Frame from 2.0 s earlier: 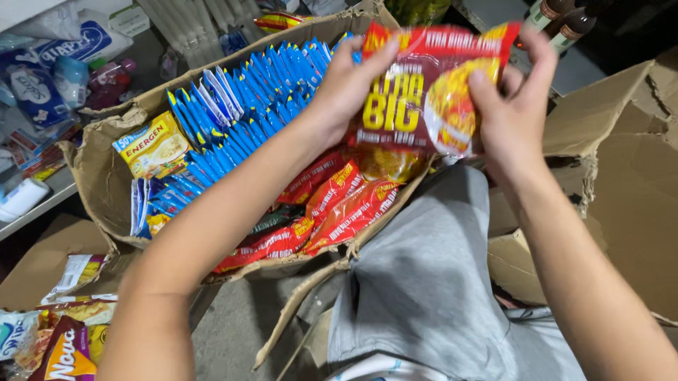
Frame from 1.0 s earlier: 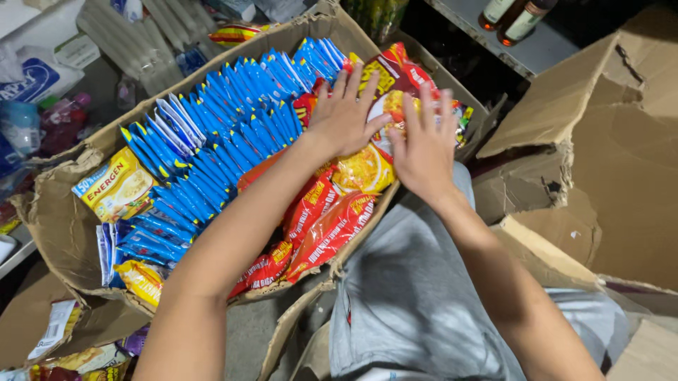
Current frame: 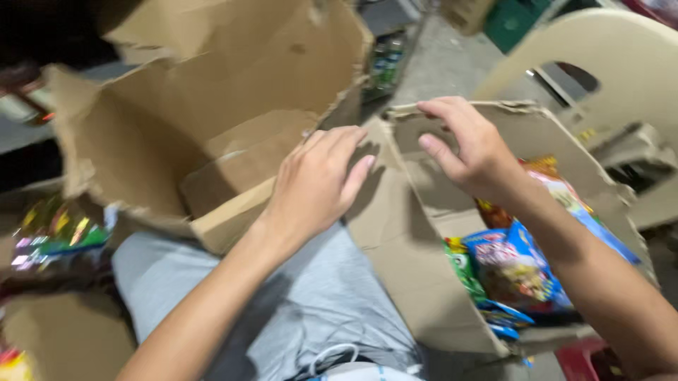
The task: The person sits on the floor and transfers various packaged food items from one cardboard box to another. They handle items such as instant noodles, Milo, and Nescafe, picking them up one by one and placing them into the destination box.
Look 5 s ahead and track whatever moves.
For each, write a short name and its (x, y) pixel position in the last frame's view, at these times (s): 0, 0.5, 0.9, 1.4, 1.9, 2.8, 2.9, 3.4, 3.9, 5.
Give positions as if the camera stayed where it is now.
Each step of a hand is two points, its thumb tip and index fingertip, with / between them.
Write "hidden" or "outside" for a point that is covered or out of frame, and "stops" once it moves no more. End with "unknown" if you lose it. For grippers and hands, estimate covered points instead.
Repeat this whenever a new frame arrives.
yellow and red Xtra Big noodle packet: (494, 212) (494, 212) (494, 212) (519, 201) (500, 183) (386, 134) (340, 147) (208, 207) (81, 268) (29, 296)
orange Nissin Ramen packet: (551, 182) (549, 198) (460, 222) stops
left hand: (374, 158)/(366, 125) (549, 179)/(536, 163) (507, 187)/(493, 177) (493, 194)/(482, 182) (500, 197)/(483, 164) (375, 105)/(392, 111) (315, 126)/(340, 129) (72, 245)/(135, 221) outside outside
right hand: (427, 143)/(425, 108) (546, 187)/(578, 181) (544, 202)/(549, 195) (527, 210)/(546, 200) (514, 195)/(506, 188) (464, 107)/(433, 104) (409, 110)/(377, 115) (225, 147)/(203, 170) (37, 308)/(39, 231) outside

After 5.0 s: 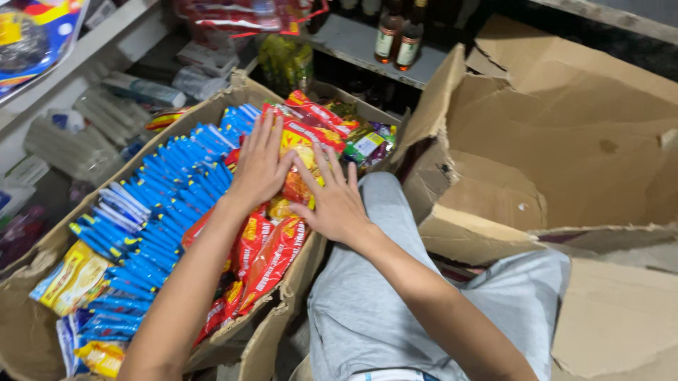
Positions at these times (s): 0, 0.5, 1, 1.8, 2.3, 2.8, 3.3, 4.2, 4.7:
blue Nestea sachet: hidden hidden hidden hidden outside outside outside (333, 187) (172, 235)
left hand: (294, 152)/(278, 115) (424, 171)/(422, 136) outside (645, 368)/(649, 355) outside outside outside/(677, 329) (303, 216)/(289, 185) (94, 286)/(95, 259)
right hand: (292, 209)/(298, 160) (471, 294)/(462, 260) outside (604, 315)/(615, 306) outside outside outside (349, 197)/(353, 149) (193, 240)/(175, 219)

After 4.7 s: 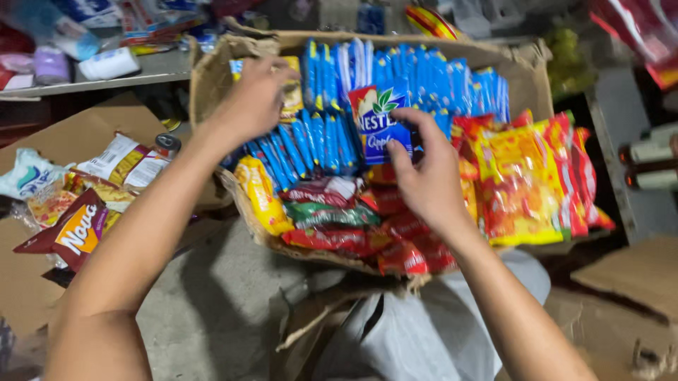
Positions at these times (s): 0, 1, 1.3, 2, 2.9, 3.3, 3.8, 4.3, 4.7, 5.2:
blue Nestea sachet: (381, 125) (301, 51) (305, 48) hidden hidden hidden hidden hidden hidden hidden
blue Nissin Ramen packet: outside outside outside outside outside outside outside outside outside (569, 160)
left hand: (279, 95)/(299, 78) (268, 112)/(294, 92) (274, 107)/(298, 82) (494, 160)/(509, 155) outside outside outside outside outside (560, 126)/(553, 79)
right hand: (392, 145)/(399, 116) (301, 94)/(296, 52) (298, 113)/(301, 66) (550, 184)/(578, 156) outside outside outside outside outside (619, 208)/(647, 199)

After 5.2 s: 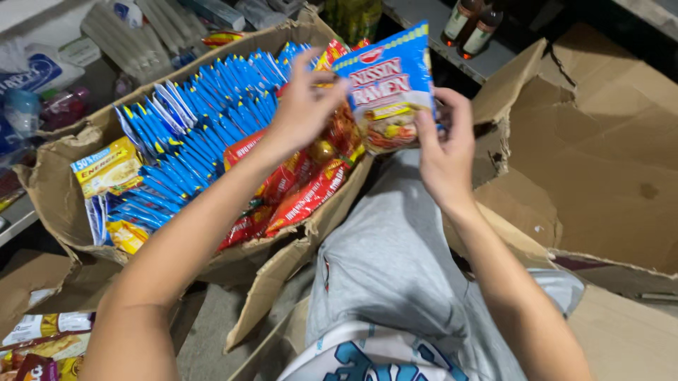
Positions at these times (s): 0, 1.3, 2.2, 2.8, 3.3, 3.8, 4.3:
blue Nissin Ramen packet: (387, 93) (330, 102) stops
left hand: (344, 82)/(320, 51) (343, 149)/(308, 85) outside outside outside outside outside
right hand: (419, 112)/(432, 93) (386, 171)/(389, 122) outside outside outside outside outside

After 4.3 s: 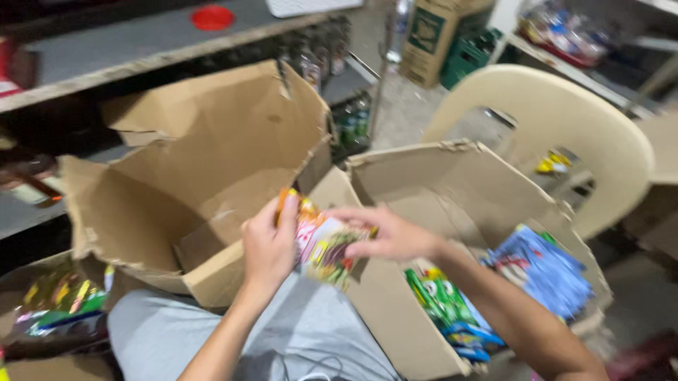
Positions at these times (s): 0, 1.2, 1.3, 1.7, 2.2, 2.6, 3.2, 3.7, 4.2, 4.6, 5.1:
orange Nissin Ramen packet: (326, 241) outside outside outside outside stops
strip of green Milo sachets: (443, 298) (443, 298) (443, 298) (443, 298) (443, 298) (443, 298) (443, 298) (418, 310) (429, 268) (433, 197) (420, 204)
left hand: (292, 199)/(295, 201) outside outside outside outside (170, 357)/(148, 314) (410, 248)/(410, 242) (400, 242)/(402, 232) (415, 210)/(408, 194) (422, 192)/(398, 171) (419, 194)/(396, 187)
right hand: (345, 254)/(323, 213) outside outside outside outside (201, 337)/(168, 300) (423, 261)/(417, 244) (404, 310)/(408, 276) (429, 249)/(429, 245) (447, 179)/(448, 159) (432, 186)/(430, 175)

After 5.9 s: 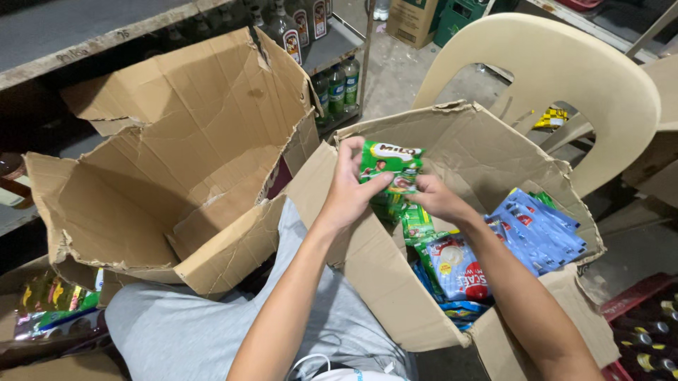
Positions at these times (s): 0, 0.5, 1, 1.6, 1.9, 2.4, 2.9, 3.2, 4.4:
strip of green Milo sachets: (390, 175) (365, 172) (321, 192) (328, 212) (343, 209) (303, 200) (346, 218) (342, 225) (351, 227)
left hand: (388, 177)/(369, 148) (357, 159)/(329, 144) (275, 183)/(257, 168) (330, 209)/(294, 177) (356, 220)/(328, 190) (231, 214)/(263, 188) (341, 220)/(339, 199) (333, 232)/(327, 199) (327, 227)/(341, 210)
right hand: (399, 194)/(390, 188) (391, 204)/(377, 183) (391, 192)/(380, 192) (353, 214)/(341, 181) (381, 229)/(361, 191) (392, 213)/(386, 209) (368, 207)/(360, 184) (377, 246)/(358, 199) (376, 190)/(365, 187)

